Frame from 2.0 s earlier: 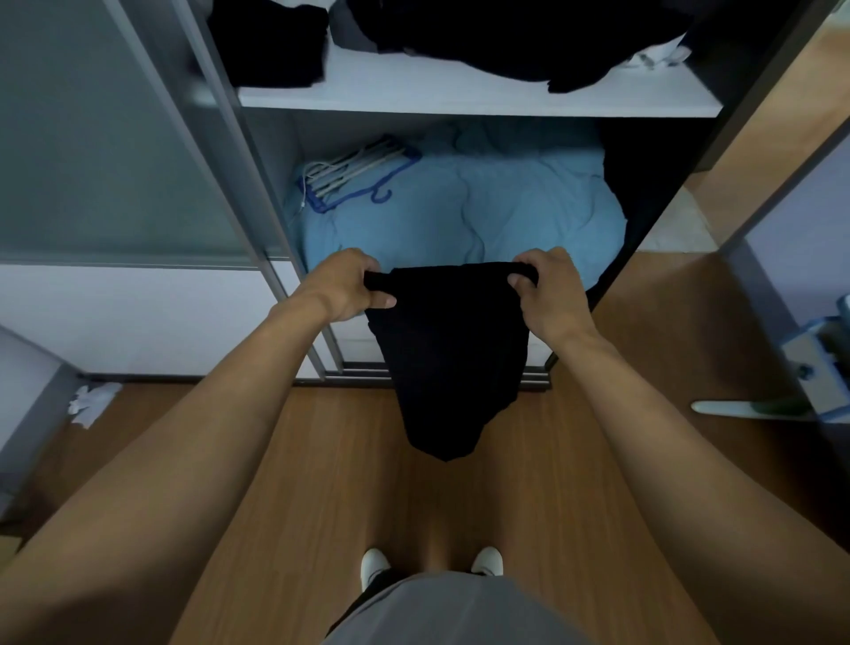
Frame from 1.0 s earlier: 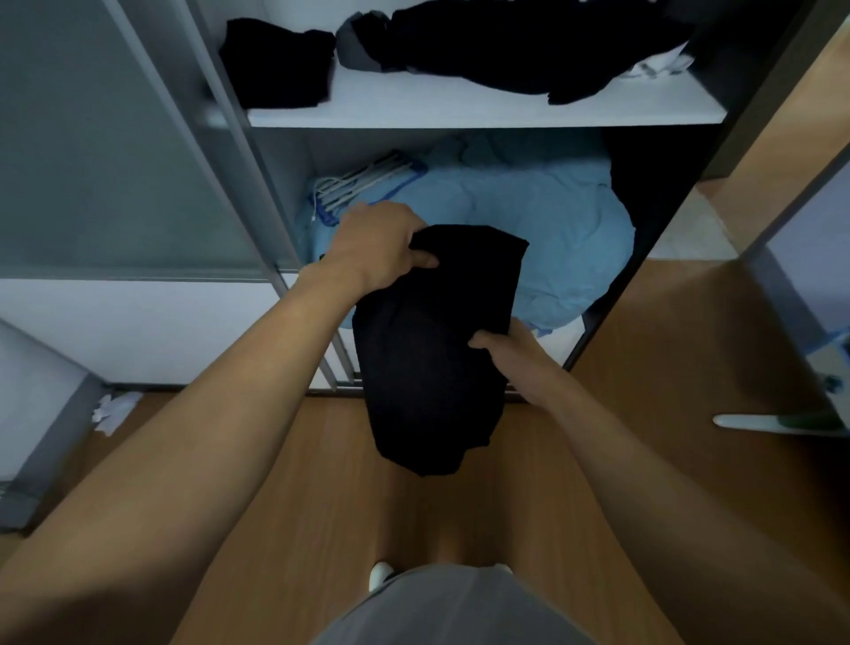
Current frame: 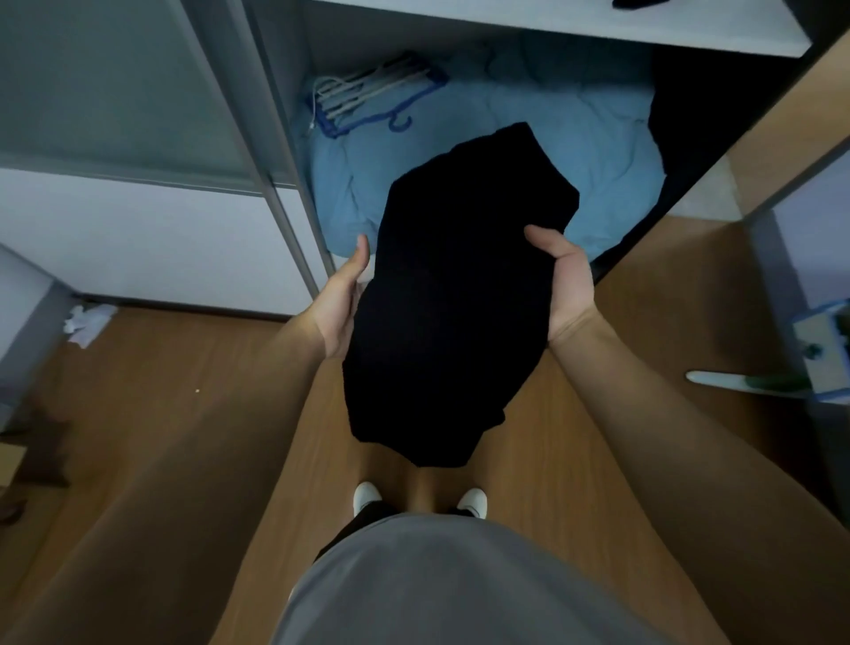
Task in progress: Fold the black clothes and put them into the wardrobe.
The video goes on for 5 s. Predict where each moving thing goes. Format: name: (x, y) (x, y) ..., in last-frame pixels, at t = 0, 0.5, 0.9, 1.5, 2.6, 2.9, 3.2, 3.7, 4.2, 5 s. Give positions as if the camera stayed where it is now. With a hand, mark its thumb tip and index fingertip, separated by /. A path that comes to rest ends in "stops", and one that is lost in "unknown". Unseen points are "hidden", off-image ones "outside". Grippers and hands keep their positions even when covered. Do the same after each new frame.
black folded garment: (452, 295) (391, 298) (336, 284) (356, 300) (402, 0) outside outside outside outside outside
left hand: (377, 238)/(409, 262) (371, 251)/(373, 231) (324, 227)/(316, 209) (348, 294)/(357, 241) (410, 18)/outside outside outside outside outside outside
right hand: (511, 232)/(487, 230) (475, 255)/(476, 266) (380, 315)/(395, 285) (371, 259)/(370, 244) outside unknown

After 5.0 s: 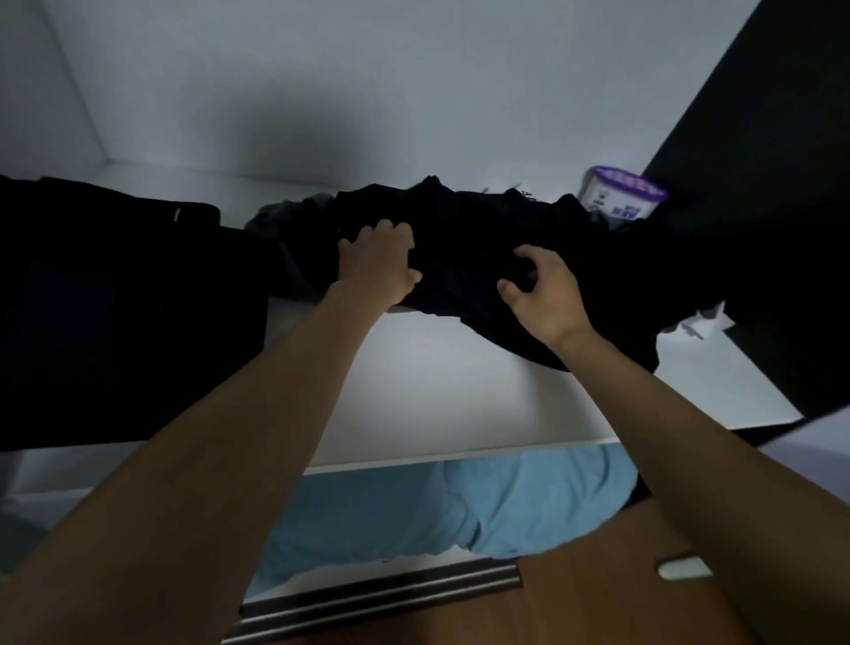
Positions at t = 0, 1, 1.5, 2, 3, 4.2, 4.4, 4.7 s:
black garment with small label: (471, 266) (815, 491) (723, 556) outside hidden hidden hidden hidden
left hand: (418, 270)/(406, 244) (594, 366)/(585, 376) (579, 506)/(567, 514) outside outside outside outside outside
right hand: (498, 286)/(517, 254) (628, 455)/(642, 461) (602, 553)/(627, 573) outside outside outside outside outside

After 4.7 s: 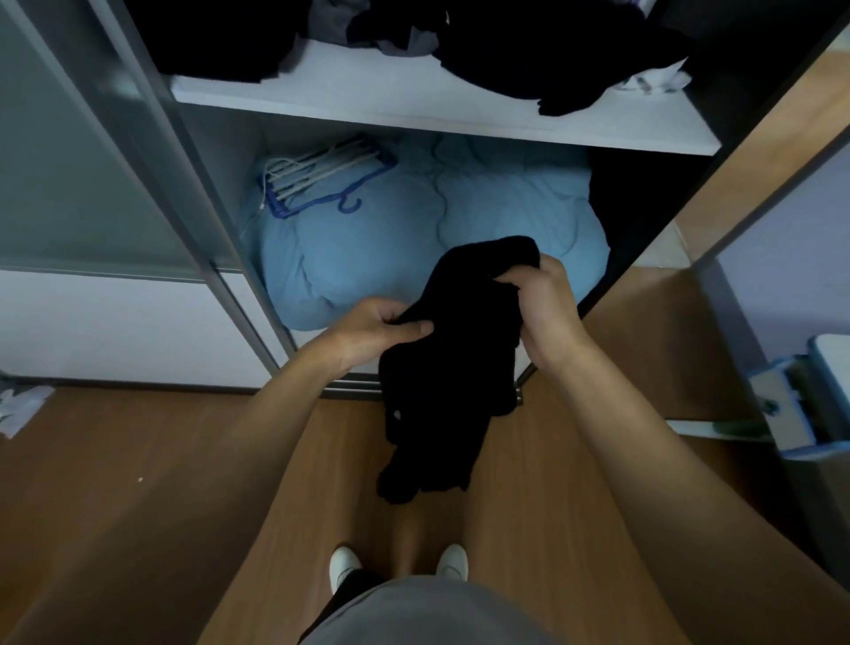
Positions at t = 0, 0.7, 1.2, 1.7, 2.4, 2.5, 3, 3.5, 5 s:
black garment with small label: (452, 359) (456, 371) (430, 382) (434, 412) (421, 394) (425, 387) (449, 394) (435, 420) (413, 458)
left hand: (430, 325)/(428, 332) (432, 354)/(442, 343) (411, 295)/(405, 306) (371, 362)/(371, 377) (348, 322)/(348, 337) (342, 307)/(349, 313) (391, 338)/(359, 356) (418, 336)/(421, 357) (422, 386)/(428, 375)
right hand: (492, 283)/(478, 276) (478, 304)/(465, 298) (475, 313)/(459, 313) (461, 336)/(453, 335) (503, 349)/(496, 347) (502, 349)/(503, 362) (547, 300)/(540, 309) (476, 344)/(471, 366) (445, 392)/(457, 393)

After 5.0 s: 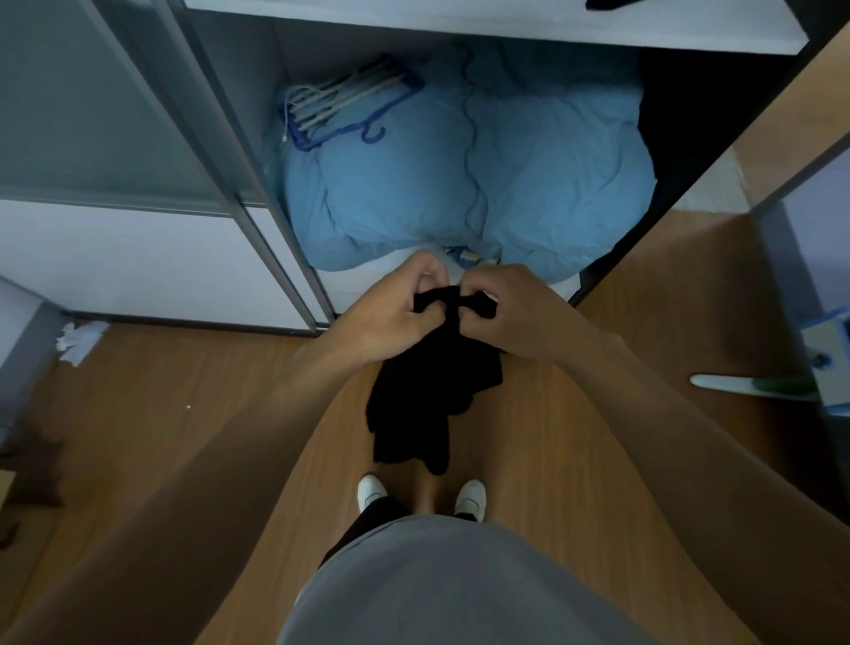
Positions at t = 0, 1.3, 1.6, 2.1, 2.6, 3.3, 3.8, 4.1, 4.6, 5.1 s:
black garment with small label: (428, 375) (443, 346) (445, 340) (447, 329) (450, 331) (423, 325) (396, 327) (422, 343) (419, 330) (427, 338)
left hand: (439, 305)/(444, 294) (396, 339)/(398, 348) (411, 343)/(415, 351) (414, 373)/(394, 370) (393, 386)/(391, 368) (326, 289)/(325, 287) (328, 250)/(340, 255) (333, 275)/(352, 271) (338, 278)/(347, 283) (377, 265)/(396, 256)
right hand: (462, 311)/(474, 312) (461, 265)/(477, 270) (460, 255)/(476, 265) (471, 249)/(489, 251) (492, 236)/(508, 240) (535, 265)/(505, 256) (418, 286)/(426, 280) (476, 286)/(453, 294) (395, 283)/(419, 293) (427, 291)/(445, 296)

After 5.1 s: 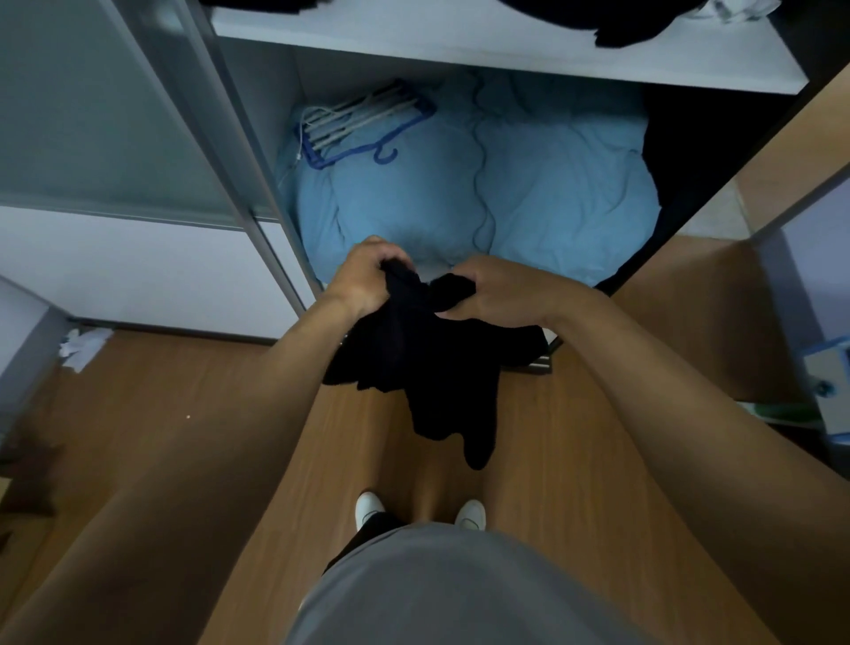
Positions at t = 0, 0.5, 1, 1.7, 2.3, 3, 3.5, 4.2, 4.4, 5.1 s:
black garment with small label: (438, 356) (452, 336) (454, 328) (447, 341) (436, 329) (453, 327) (446, 328) (417, 322) (429, 327) (428, 325)
left hand: (391, 283)/(409, 275) (429, 280)/(451, 291) (410, 279)/(416, 302) (424, 238)/(431, 258) (431, 254)/(444, 286) (409, 256)/(429, 259) (398, 255)/(427, 262) (374, 252)/(388, 264) (369, 254)/(378, 264) (381, 251)/(381, 259)
right hand: (441, 311)/(460, 317) (437, 260)/(451, 277) (485, 296)/(487, 293) (486, 297)/(470, 304) (449, 324)/(455, 288) (511, 261)/(484, 273) (494, 261)/(478, 274) (486, 296)/(501, 263) (505, 279)/(480, 273) (482, 267)/(478, 264)

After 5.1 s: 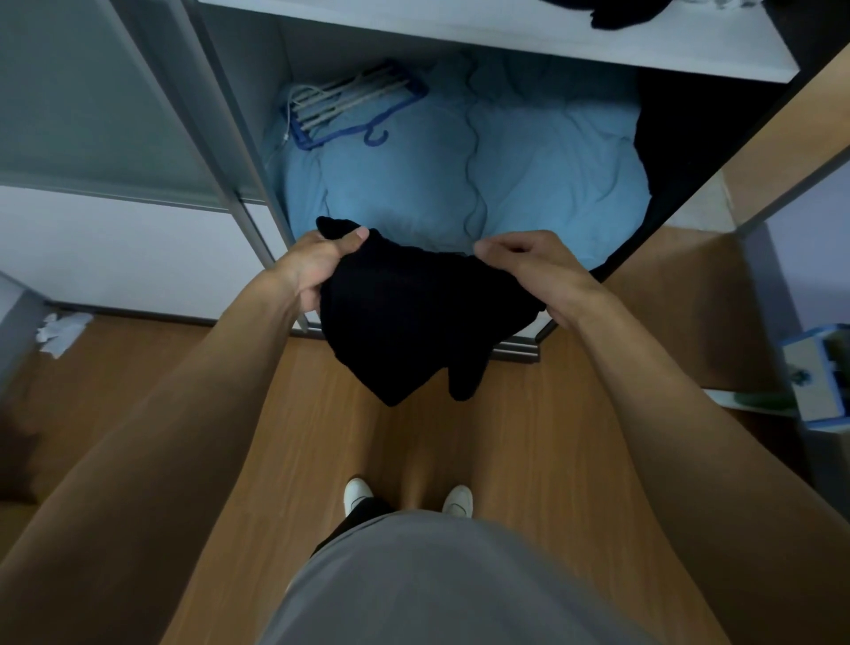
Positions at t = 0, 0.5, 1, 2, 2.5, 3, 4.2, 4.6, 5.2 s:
black garment with small label: (418, 309) (425, 312) (443, 286) (402, 294) (357, 304) (335, 251) outside outside outside
left hand: (371, 232)/(371, 241) (375, 234)/(358, 210) (352, 235)/(364, 226) (294, 201)/(360, 237) (300, 292)/(313, 275) (276, 229)/(297, 161) outside outside outside
right hand: (473, 249)/(469, 246) (464, 279)/(456, 258) (481, 261)/(485, 242) (466, 217)/(428, 223) (425, 309)/(413, 283) (405, 273)/(420, 211) outside outside outside

